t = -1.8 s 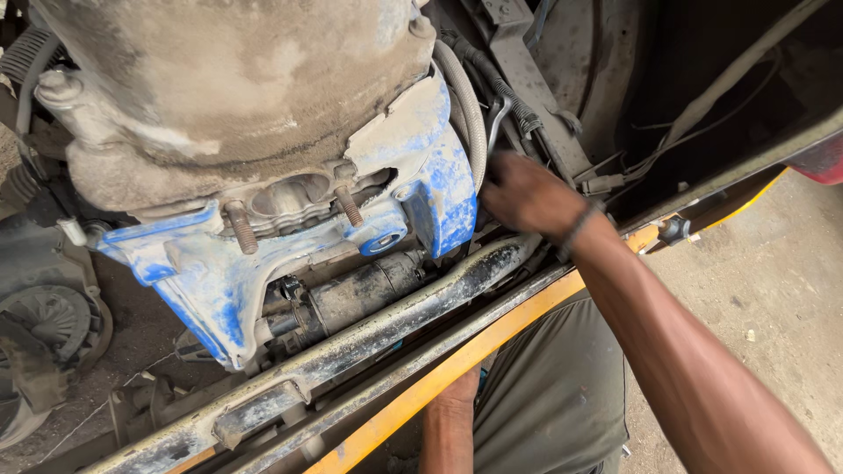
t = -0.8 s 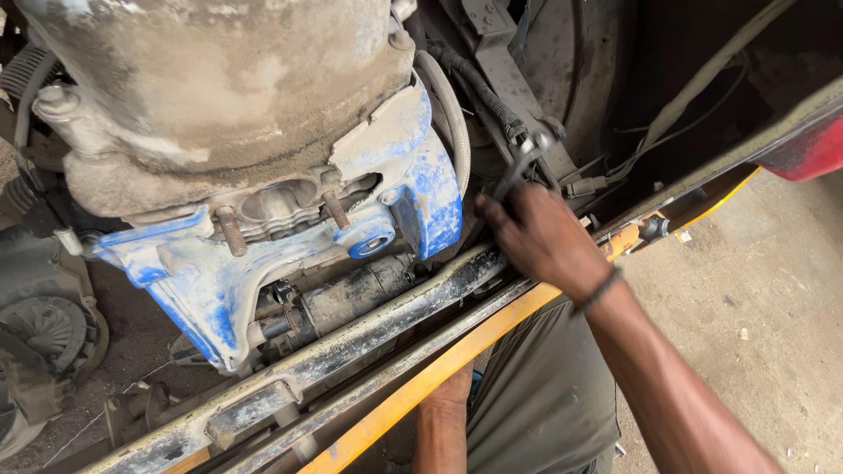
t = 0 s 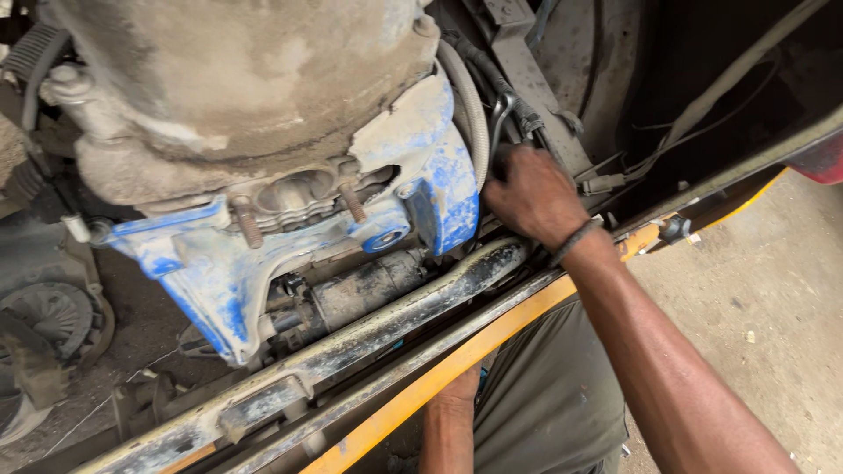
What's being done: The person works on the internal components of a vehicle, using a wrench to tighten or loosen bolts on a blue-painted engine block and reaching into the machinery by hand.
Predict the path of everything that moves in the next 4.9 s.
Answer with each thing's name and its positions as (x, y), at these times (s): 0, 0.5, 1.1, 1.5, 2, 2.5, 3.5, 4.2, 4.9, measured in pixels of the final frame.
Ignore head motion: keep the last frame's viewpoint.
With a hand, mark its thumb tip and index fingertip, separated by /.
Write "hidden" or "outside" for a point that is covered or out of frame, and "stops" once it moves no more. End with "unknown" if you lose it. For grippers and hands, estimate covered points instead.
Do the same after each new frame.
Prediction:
silver ring wrench: (490, 155) (494, 165) (499, 177) (503, 185) (527, 193) (494, 159) (511, 181) (495, 171) (497, 168)
left hand: (421, 319)/(440, 290) (391, 319)/(410, 288) (413, 335)/(424, 307) (409, 333)/(428, 306) (416, 319)/(438, 288) (422, 321)/(439, 297) (478, 327)/(461, 300) (433, 320)/(450, 307) (434, 326)/(450, 313)
right hand: (500, 187)/(498, 171) (520, 223)/(539, 230) (491, 203)/(499, 195) (499, 216)/(492, 204) (508, 204)/(520, 215) (496, 180)/(500, 180) (498, 191)/(527, 206) (474, 209)/(489, 198) (488, 197)/(509, 195)

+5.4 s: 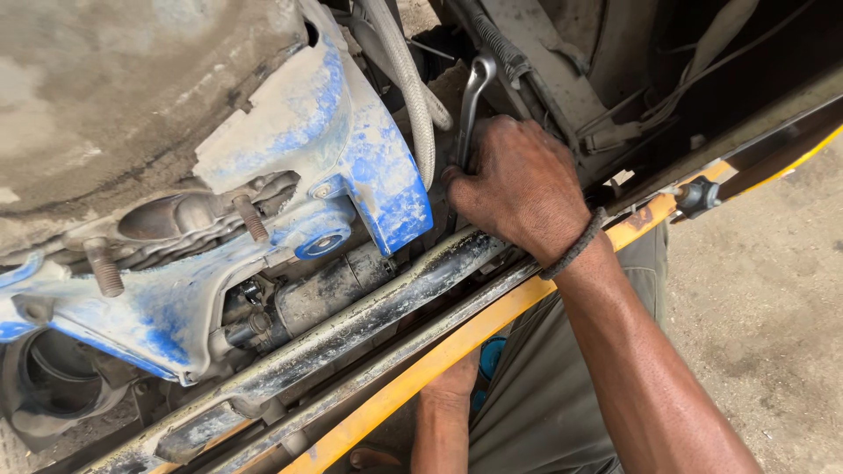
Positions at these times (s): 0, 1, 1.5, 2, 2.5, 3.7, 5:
silver ring wrench: (462, 145) (471, 152) (470, 160) (463, 164) (452, 159) (453, 198) (469, 144)
left hand: (422, 320)/(437, 306) (469, 319)/(463, 314) (465, 317)/(459, 310) (452, 318)/(462, 310) (423, 315)/(439, 307) (410, 312)/(426, 290) (470, 311)/(463, 293)
right hand: (455, 183)/(482, 187) (466, 187)/(494, 193) (458, 186)/(492, 194) (448, 192)/(482, 198) (442, 193)/(464, 183) (443, 226)/(434, 225) (450, 151)/(483, 176)

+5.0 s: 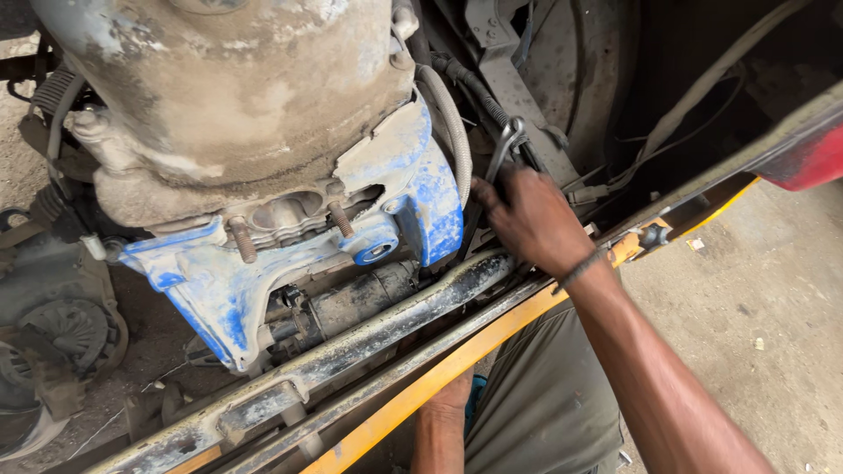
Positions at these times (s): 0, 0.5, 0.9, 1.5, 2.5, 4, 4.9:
silver ring wrench: (489, 179) (475, 177) (476, 173) (487, 183) (501, 199) (510, 212) (496, 174)
left hand: (464, 332)/(456, 316) (466, 331)/(460, 321) (462, 337)/(448, 321) (464, 332)/(456, 321) (469, 327)/(461, 311) (468, 323)/(452, 303) (422, 329)/(435, 312)
right hand: (476, 183)/(496, 205) (473, 215)/(473, 210) (468, 215)/(485, 205) (485, 214)/(505, 213) (490, 217)/(503, 218) (485, 226)/(507, 228) (484, 183)/(506, 190)

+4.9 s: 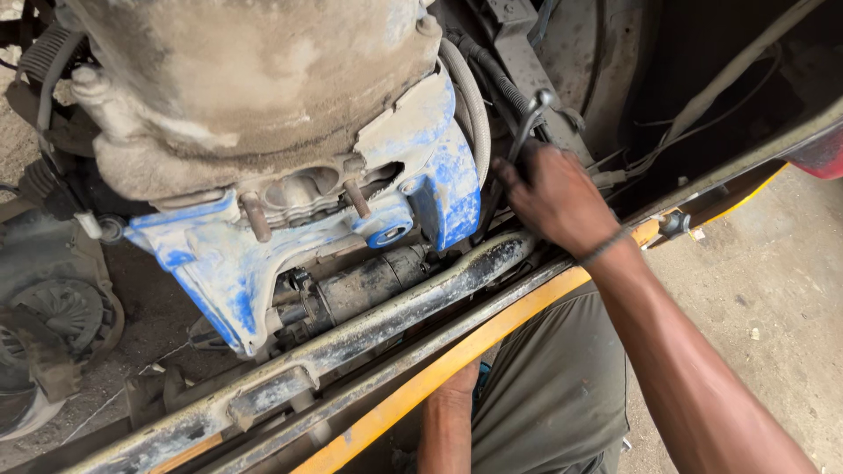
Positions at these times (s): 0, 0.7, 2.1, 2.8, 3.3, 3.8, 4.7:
silver ring wrench: (510, 158) (486, 156) (508, 178) (495, 160) (519, 203) (489, 158) (519, 185)
left hand: (426, 316)/(440, 299) (470, 319)/(454, 299) (434, 321)/(450, 303) (423, 319)/(440, 301) (447, 320)/(455, 309) (429, 323)/(445, 301) (471, 317)/(458, 297)
right hand: (497, 167)/(518, 175) (487, 180)/(499, 170) (500, 195)/(514, 201) (491, 183)/(503, 178) (502, 217)/(517, 223) (482, 175)/(503, 179) (494, 195)/(519, 206)

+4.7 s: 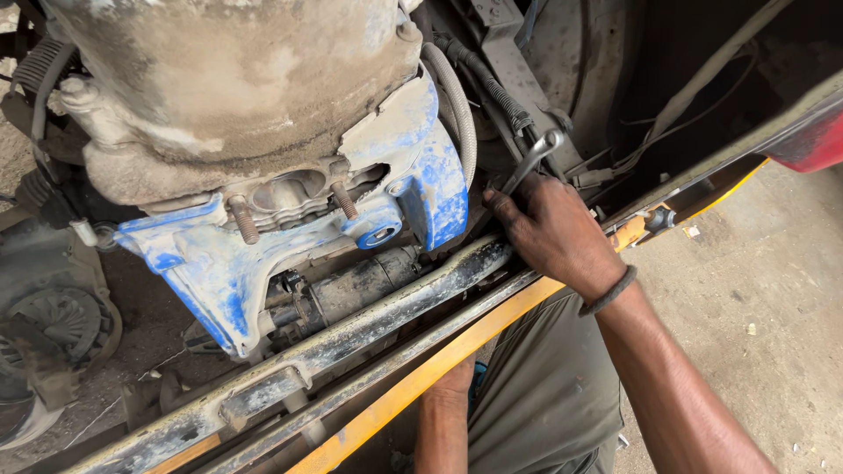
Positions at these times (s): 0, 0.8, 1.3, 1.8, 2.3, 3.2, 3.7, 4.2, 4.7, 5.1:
silver ring wrench: (510, 184) (476, 152) (497, 176) (478, 151) (475, 147) (500, 209) (502, 218) (502, 213) (505, 208) (504, 206)
left hand: (467, 317)/(454, 297) (458, 317)/(460, 306) (466, 319)/(452, 301) (440, 322)/(447, 304) (426, 321)/(442, 306) (463, 311)/(450, 285) (478, 303)/(456, 277) (467, 305)/(453, 287) (462, 313)/(448, 297) (461, 315)/(448, 298)
right hand: (485, 195)/(510, 206) (462, 197)/(482, 175) (485, 212)/(510, 207) (476, 186)/(495, 184) (461, 180)/(482, 171) (485, 224)/(514, 228) (488, 228)/(498, 216) (494, 223)/(507, 222) stops

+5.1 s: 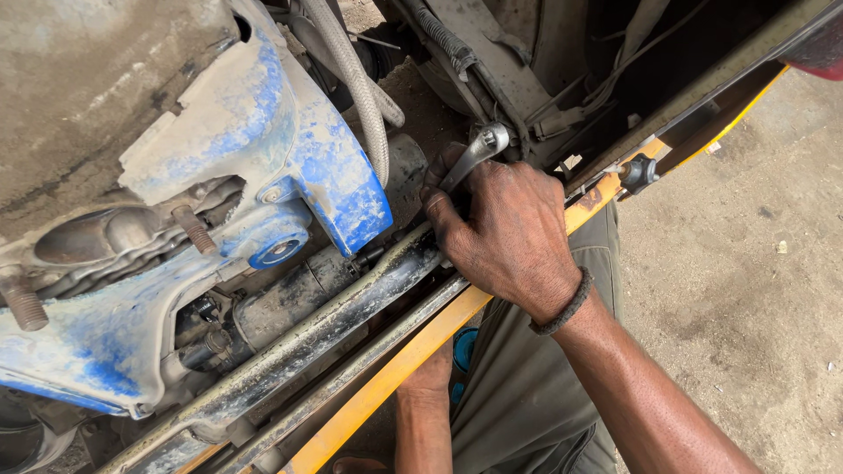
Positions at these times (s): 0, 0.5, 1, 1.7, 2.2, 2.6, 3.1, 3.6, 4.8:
silver ring wrench: (448, 183) (447, 186) (448, 186) (441, 179) (409, 142) (405, 138) (401, 135) (432, 188) (428, 199)
left hand: (437, 301)/(421, 284) (438, 301)/(421, 285) (436, 301)/(421, 286) (436, 302)/(421, 288) (431, 312)/(434, 311) (386, 313)/(407, 291) (383, 306)/(404, 292) (387, 315)/(399, 304) (434, 296)/(417, 284)
right hand: (434, 203)/(461, 202) (436, 202)/(456, 198) (431, 204)/(443, 180) (436, 202)/(460, 212) (403, 168)/(412, 155) (406, 194)/(411, 163) (404, 181)/(427, 163) (413, 208)/(416, 202) (424, 214)/(431, 183)

